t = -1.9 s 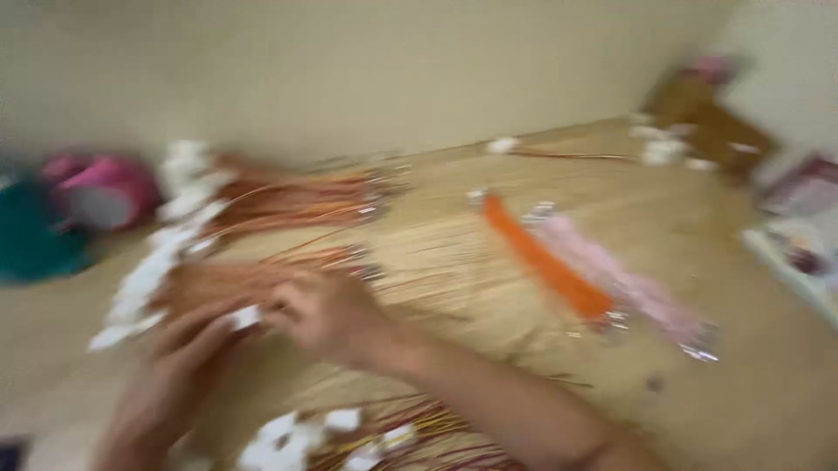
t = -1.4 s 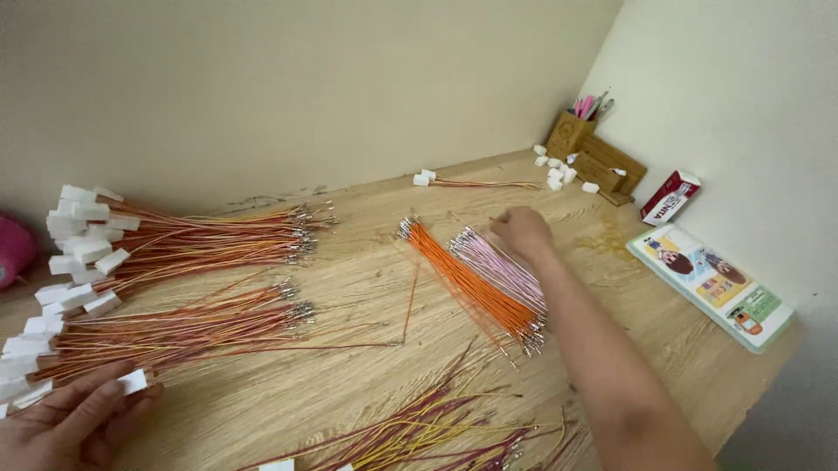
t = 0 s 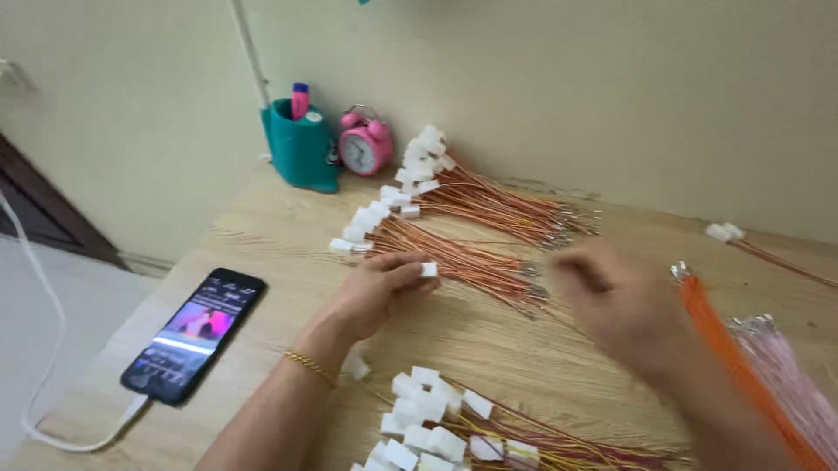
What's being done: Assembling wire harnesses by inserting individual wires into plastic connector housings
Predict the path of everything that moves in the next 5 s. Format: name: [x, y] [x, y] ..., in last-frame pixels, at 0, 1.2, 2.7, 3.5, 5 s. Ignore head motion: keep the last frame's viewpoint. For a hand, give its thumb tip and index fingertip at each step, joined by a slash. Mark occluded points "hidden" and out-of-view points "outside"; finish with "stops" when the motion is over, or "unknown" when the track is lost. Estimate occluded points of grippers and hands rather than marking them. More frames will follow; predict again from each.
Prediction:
white connector housing with wires: [429, 270] [437, 272] [444, 276] [448, 280] [354, 232]
left hand: [421, 266]/[426, 259] [428, 264]/[438, 262] [436, 272]/[445, 267] [439, 276]/[449, 269] [365, 226]/[370, 215]
right hand: [553, 275]/[543, 271] [471, 280]/[472, 280] [467, 280]/[472, 281] [466, 284]/[467, 288] [491, 359]/[494, 364]

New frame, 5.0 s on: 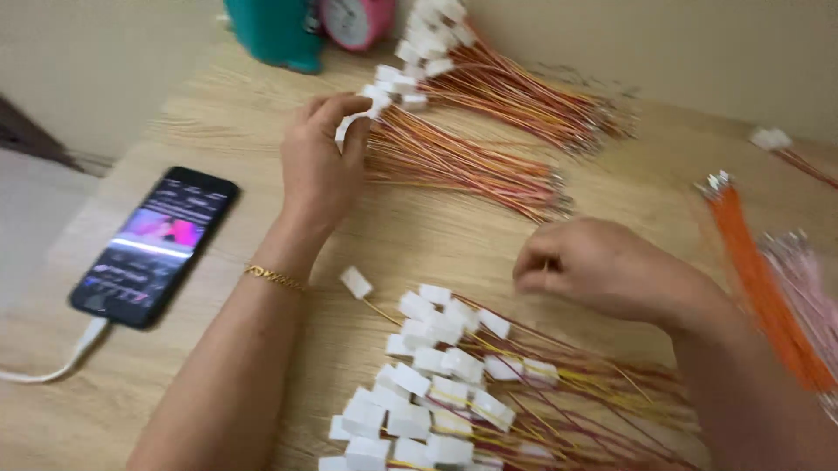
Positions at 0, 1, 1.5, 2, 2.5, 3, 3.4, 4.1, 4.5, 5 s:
white connector housing with wires: hidden [463, 252] [452, 198] [466, 220] [417, 186] [422, 196] [430, 204] [441, 198] [445, 199] [449, 186]
single orange wire: hidden hidden hidden hidden hidden hidden [785, 239] [530, 194] [520, 194] [517, 199]
left hand: [362, 121]/[369, 104] [467, 274]/[491, 240] [457, 215]/[470, 186] [461, 217]/[471, 206] [409, 184]/[420, 173] [414, 189]/[422, 182] [425, 196]/[433, 193] [444, 184]/[447, 183] [448, 182]/[452, 182] [439, 181]/[452, 172]
right hand: [519, 287]/[520, 292] [573, 268]/[570, 266] [600, 286]/[574, 288] [603, 312]/[590, 318] [748, 230]/[732, 243] [716, 213]/[747, 225] [770, 176]/[777, 170] [527, 199]/[525, 190] [515, 199]/[508, 191] [508, 201]/[509, 197]

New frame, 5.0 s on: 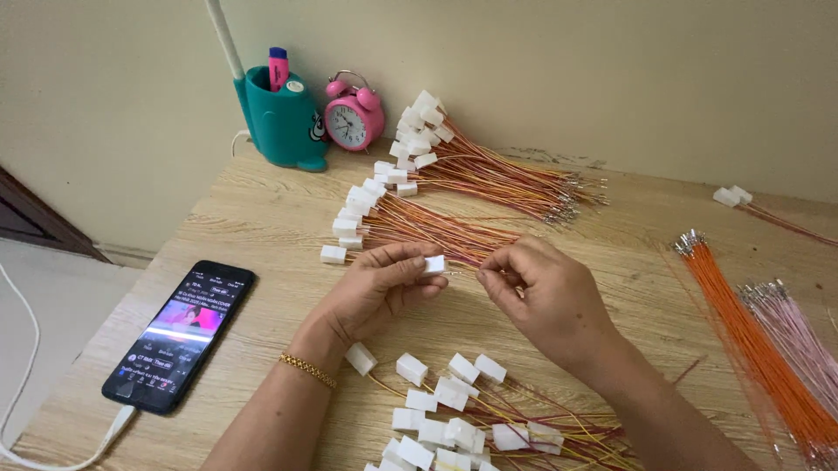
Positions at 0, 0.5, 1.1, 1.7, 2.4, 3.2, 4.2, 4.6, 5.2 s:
white connector housing with wires: [435, 264] [433, 264] [435, 263] [441, 267] [432, 270] [436, 274] [417, 278] [385, 268] [432, 276]
single orange wire: [491, 273] [488, 268] [486, 271] [489, 274] [540, 280] [509, 282] [526, 285] [473, 277] hidden
left hand: [425, 261]/[437, 251] [422, 261]/[436, 249] [424, 262]/[436, 249] [431, 268]/[443, 255] [429, 273]/[432, 265] [428, 277]/[437, 260] [400, 298]/[419, 271] [381, 265]/[392, 251] [422, 275]/[433, 268]
right hand: [483, 276]/[485, 272] [484, 268]/[483, 266] [482, 273]/[480, 274] [475, 274]/[475, 274] [467, 275]/[466, 271] [459, 284]/[459, 282] [460, 288]/[453, 284] [716, 214]/[713, 193] outside

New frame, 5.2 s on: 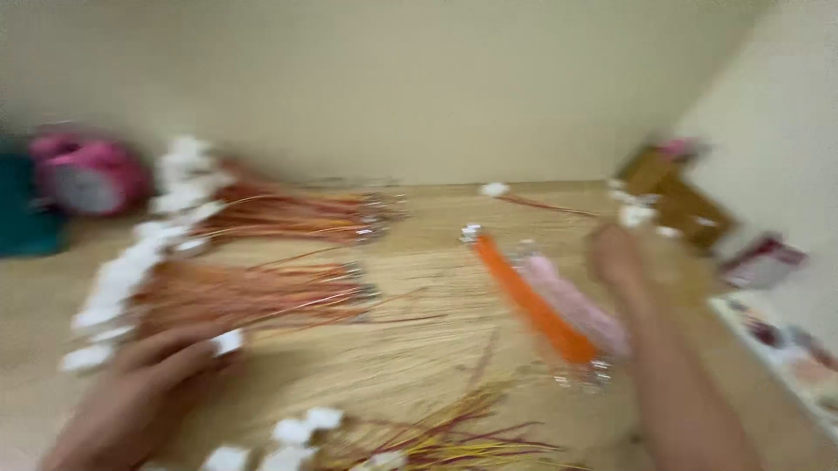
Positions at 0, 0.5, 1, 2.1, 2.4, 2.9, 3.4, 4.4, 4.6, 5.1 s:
white connector housing with wires: [228, 343] [231, 347] [229, 345] [238, 348] [236, 349] [238, 349] [240, 352] [263, 372] [265, 369] [277, 368]
single pink wire: hidden [391, 303] [325, 332] [325, 337] [327, 339] [327, 341] [332, 341] [366, 372] [370, 373] [399, 353]
left hand: [213, 347]/[230, 333] [217, 351]/[230, 332] [215, 347]/[231, 327] [224, 351]/[242, 330] [223, 352]/[240, 330] [227, 352]/[243, 331] [228, 354]/[243, 335] [247, 373]/[265, 360] [247, 371]/[265, 360] [262, 372]/[280, 359]
right hand: [597, 243]/[597, 247] [350, 313]/[347, 308] [281, 344]/[279, 346] [276, 346]/[275, 350] [273, 349]/[276, 349] [272, 344]/[273, 348] [267, 351]/[271, 357] [447, 322]/[445, 293] [518, 329]/[504, 319] [535, 312]/[525, 307]

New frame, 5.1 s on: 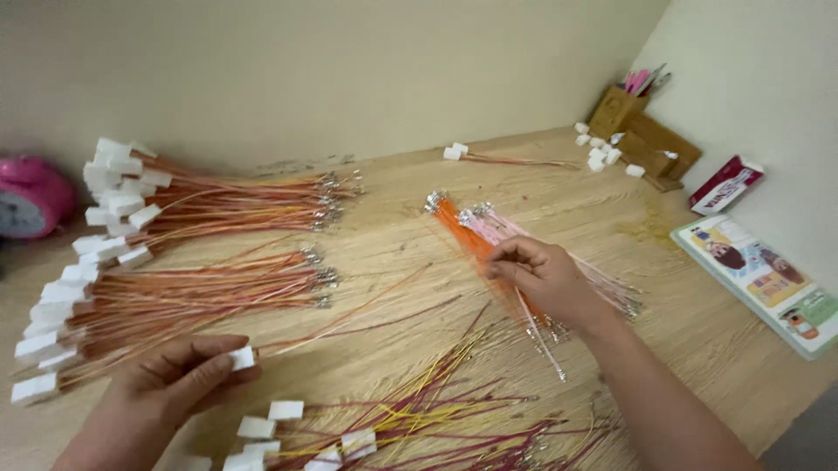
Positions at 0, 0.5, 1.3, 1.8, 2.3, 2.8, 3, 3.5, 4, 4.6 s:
white connector housing with wires: [242, 357] [321, 367] hidden hidden hidden hidden hidden hidden [429, 185] hidden
single orange wire: [347, 315] [400, 309] hidden hidden hidden hidden hidden hidden hidden hidden
single pink wire: [367, 324] [415, 324] [504, 322] [513, 331] [526, 327] [546, 307] [550, 307] [534, 303] hidden hidden
left hand: [226, 363]/[245, 347] [318, 378]/[325, 356] [478, 245]/[469, 244] [495, 231]/[504, 222] [483, 228]/[486, 233] [475, 225]/[475, 233] [477, 229]/[474, 233] [462, 229]/[458, 225] [476, 206]/[461, 174] outside
right hand: [496, 266]/[487, 262] [500, 232]/[496, 229] [488, 239]/[471, 256] [496, 252]/[478, 263] [490, 241]/[478, 242] [488, 230]/[480, 238] [491, 231]/[484, 243] [525, 201]/[522, 201] [482, 249]/[482, 165] [331, 218]/[323, 223]

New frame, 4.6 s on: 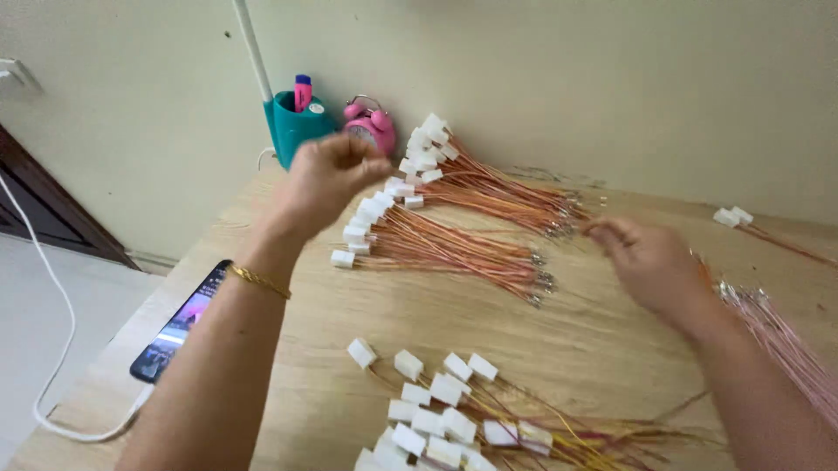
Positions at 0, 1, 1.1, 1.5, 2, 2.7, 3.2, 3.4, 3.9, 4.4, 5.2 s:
bundle of assembled wire harnesses: [443, 250] [463, 249] [460, 247] [450, 254] [453, 252] [429, 204] stops
bundle of orange wires: [763, 351] [763, 351] [763, 351] [763, 351] [763, 351] [763, 351] [763, 351] [763, 351] [763, 351] [763, 374] [770, 385]
bundle of pink wires: [792, 353] [792, 353] [792, 353] [792, 353] [792, 353] [792, 353] [792, 353] outside [828, 410] [834, 398] [796, 388]
left hand: [392, 167]/[382, 172] [467, 282]/[455, 218] [471, 277]/[453, 224] [447, 264]/[438, 235] [431, 239]/[429, 242] [409, 202]/[413, 194] [407, 247]/[428, 189] [443, 293]/[467, 231] [642, 325]/[664, 296] [695, 292]/[732, 288] [682, 306]/[702, 312]
right hand: [596, 232]/[581, 233] [505, 306]/[519, 243] [483, 305]/[499, 230] [492, 269]/[503, 263] [514, 274]/[515, 271] [484, 213]/[480, 199] [614, 252]/[603, 252] [778, 324]/[811, 310] [814, 366]/[820, 354] [796, 361]/[821, 346] [822, 350]/[814, 335]

